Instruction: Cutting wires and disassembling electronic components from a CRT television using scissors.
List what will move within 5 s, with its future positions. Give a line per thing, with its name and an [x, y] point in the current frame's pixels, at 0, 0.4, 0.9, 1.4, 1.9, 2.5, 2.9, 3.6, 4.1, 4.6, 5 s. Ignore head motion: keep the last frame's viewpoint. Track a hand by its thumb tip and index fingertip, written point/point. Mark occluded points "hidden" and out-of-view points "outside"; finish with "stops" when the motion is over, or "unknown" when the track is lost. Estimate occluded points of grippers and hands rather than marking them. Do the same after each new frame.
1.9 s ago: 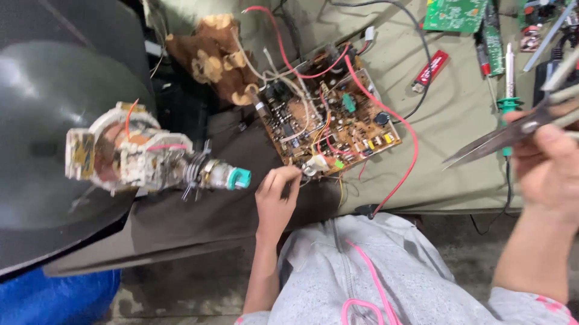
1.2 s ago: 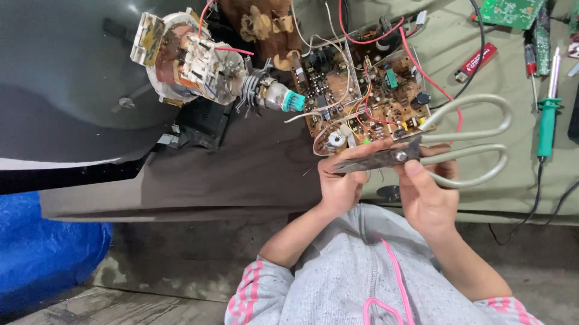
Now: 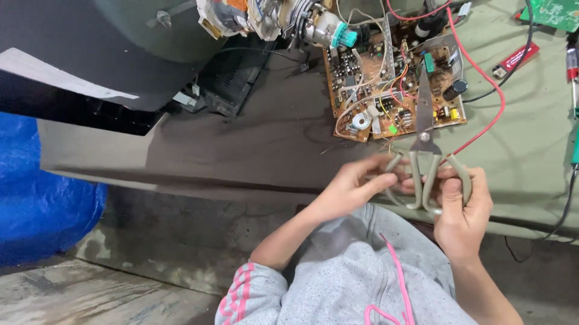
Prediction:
large scissors with grey-green loop handles: [425, 149] [416, 143] [394, 156] [379, 163] [436, 160] [510, 149] [513, 133] [371, 173] [370, 172] [378, 172] [373, 175]
small square circuit board with white socket and wires: [357, 124] [357, 124] [357, 124] [357, 124] [357, 124] [363, 129] [360, 123] [352, 152] [349, 167] [368, 175] [352, 174]
left hand: [393, 175]/[409, 152] [373, 158]/[386, 148] [358, 152]/[364, 163] [359, 156]/[362, 168] [335, 100]/[343, 94] [360, 98]/[373, 92] [363, 115]/[372, 112] [359, 121]/[373, 118] [368, 143]/[367, 147] [366, 142]/[375, 147] [374, 151]/[364, 157]
right hand: [449, 177]/[441, 177] [441, 168]/[433, 169] [431, 166]/[464, 128] [378, 168]/[380, 132] [415, 162]/[430, 122] [511, 121]/[495, 111] [507, 125]/[482, 99] [382, 167]/[376, 136] [375, 171]/[384, 138] [381, 169]/[384, 145] [375, 176]/[378, 153]

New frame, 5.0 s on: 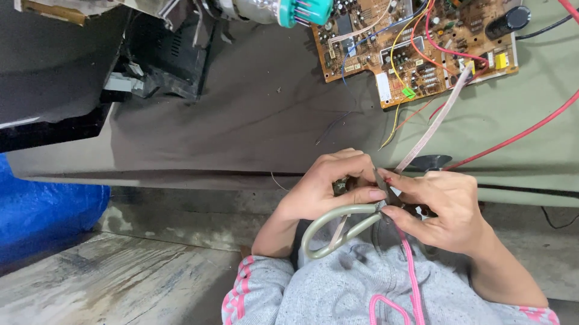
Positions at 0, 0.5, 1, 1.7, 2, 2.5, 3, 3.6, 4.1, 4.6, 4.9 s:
large scissors with grey-green loop handles: [382, 208] [377, 208] [392, 205] [481, 178] [480, 176] [486, 177] [478, 180] [396, 178] [395, 183] [386, 193] [428, 185]
small square circuit board with white socket and wires: [353, 188] [348, 188] [365, 181] [350, 162] [352, 163] [352, 150] [323, 149] stops
left hand: [382, 194]/[368, 193] [379, 195]/[359, 195] [382, 175]/[374, 182] [351, 138]/[379, 119] [338, 204]/[365, 110] [367, 135]/[307, 86] [396, 185]/[394, 168] [385, 243]/[387, 155] [340, 184]/[370, 166] [346, 190]/[374, 174] [336, 244]/[345, 199]
right hand: [385, 207]/[389, 174] [381, 208]/[387, 172] [398, 199]/[396, 167] [471, 160]/[435, 139] [468, 157]/[436, 134] [476, 167]/[473, 125] [484, 148]/[478, 123] [432, 144]/[424, 124] [386, 197]/[413, 155] [377, 204]/[408, 154] [423, 193]/[442, 151]

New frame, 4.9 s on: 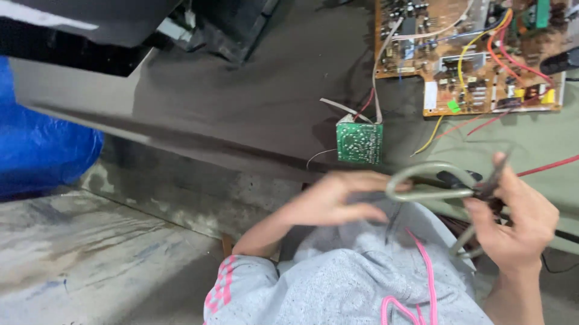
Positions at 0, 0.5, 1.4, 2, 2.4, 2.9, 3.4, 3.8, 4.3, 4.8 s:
large scissors with grey-green loop handles: [475, 191] [469, 214] [485, 209] [457, 180] [451, 176] [446, 166] [432, 164] [429, 163] [424, 171] [416, 176]
small square circuit board with white socket and wires: [359, 143] [365, 143] [375, 134] [403, 123] [395, 113] [369, 130] [353, 132] stops
left hand: [382, 225]/[399, 183] [362, 171]/[359, 109] [398, 152]/[358, 100] [402, 136]/[348, 64] [452, 128]/[468, 103] [438, 140]/[452, 128] [426, 140]/[437, 125] [423, 150]/[434, 127] [423, 150]/[431, 131] [422, 152]/[424, 144]
right hand: [468, 198]/[498, 160] [476, 206]/[495, 142] [479, 193]/[465, 131] [467, 176]/[483, 131] [455, 181]/[469, 130] [444, 171]/[458, 120] [430, 172]/[447, 127] [430, 172]/[446, 123] [423, 179]/[447, 130] [416, 183]/[437, 138]

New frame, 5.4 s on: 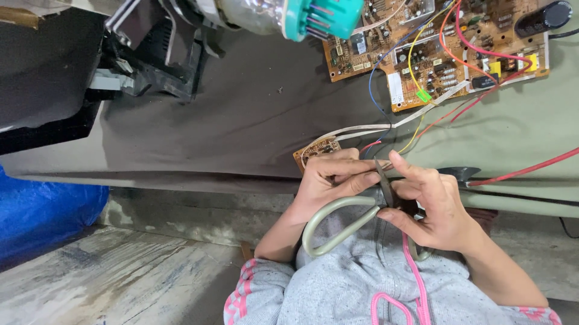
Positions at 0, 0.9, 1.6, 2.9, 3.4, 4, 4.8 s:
large scissors with grey-green loop handles: [382, 204] [382, 208] [385, 204] [412, 196] [403, 199] [401, 200] [397, 201]
small square circuit board with white socket and wires: [315, 153] [314, 153] [315, 156] [319, 159] [326, 155] stops
left hand: [377, 178]/[382, 160] [377, 183]/[380, 167] [380, 178]/[383, 162] [387, 173]/[397, 158] [391, 169]/[401, 148] [397, 176]/[405, 147] [394, 176]/[398, 155]
right hand: [383, 209]/[398, 156] [383, 213]/[389, 160] [388, 209]/[394, 156] [413, 204]/[425, 158] [403, 205]/[421, 143] [400, 207]/[422, 142] [396, 208]/[413, 149]

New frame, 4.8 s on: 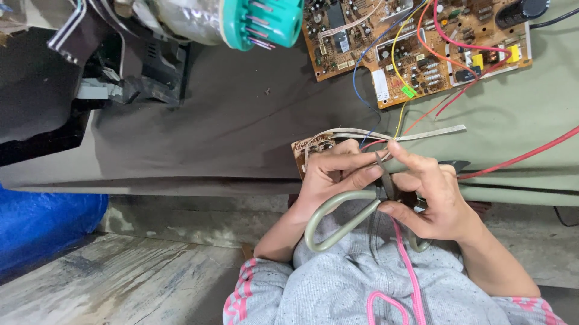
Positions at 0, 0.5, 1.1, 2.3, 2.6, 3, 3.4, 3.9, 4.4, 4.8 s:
small square circuit board with white socket and wires: [310, 152] [313, 150] [316, 148] [310, 151] [310, 152] [313, 153] [320, 149] [325, 146] stops
left hand: [377, 173]/[380, 151] [379, 178]/[378, 163] [376, 177]/[376, 160] [375, 176]/[377, 161] [366, 166]/[376, 151] [374, 171]/[383, 146] [380, 181]/[388, 148] [381, 188]/[383, 165] [381, 181]/[385, 162] [380, 185]/[381, 166]
right hand: [382, 204]/[395, 145] [383, 207]/[384, 154] [381, 208]/[386, 153] [386, 204]/[389, 156] [385, 205]/[395, 143] [382, 205]/[398, 137] [382, 209]/[397, 136] [377, 211]/[389, 144] [384, 206]/[394, 145] [380, 209]/[387, 148]

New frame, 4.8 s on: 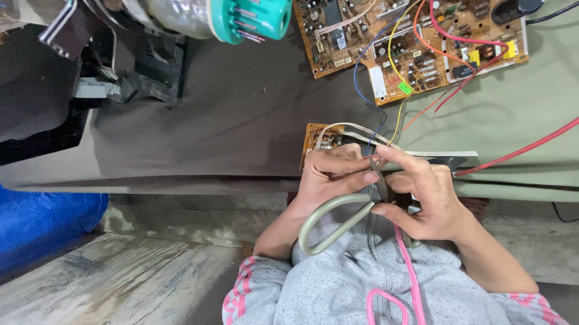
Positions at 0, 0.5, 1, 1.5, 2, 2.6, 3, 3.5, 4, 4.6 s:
large scissors with grey-green loop handles: [377, 200] [377, 200] [377, 200] [377, 198] [377, 196] [372, 199] [377, 192] [392, 204] [380, 197] [374, 200]
small square circuit board with white socket and wires: [320, 141] [320, 141] [322, 140] [323, 140] [319, 139] [317, 140] [313, 143] [320, 155] [319, 158] [316, 154]
left hand: [375, 180]/[376, 162] [376, 177]/[379, 160] [376, 177]/[377, 158] [374, 176]/[375, 160] [374, 175]/[373, 156] [371, 180]/[369, 164] [366, 174]/[368, 159] [382, 165]/[391, 144] [375, 177]/[387, 155] [373, 177]/[379, 165]
right hand: [375, 205]/[382, 143] [376, 205]/[386, 142] [375, 207]/[383, 141] [375, 203]/[381, 143] [374, 201]/[381, 143] [371, 206]/[377, 152] [378, 198]/[382, 146] [389, 212]/[418, 140] [379, 205]/[407, 141] [372, 206]/[394, 153]

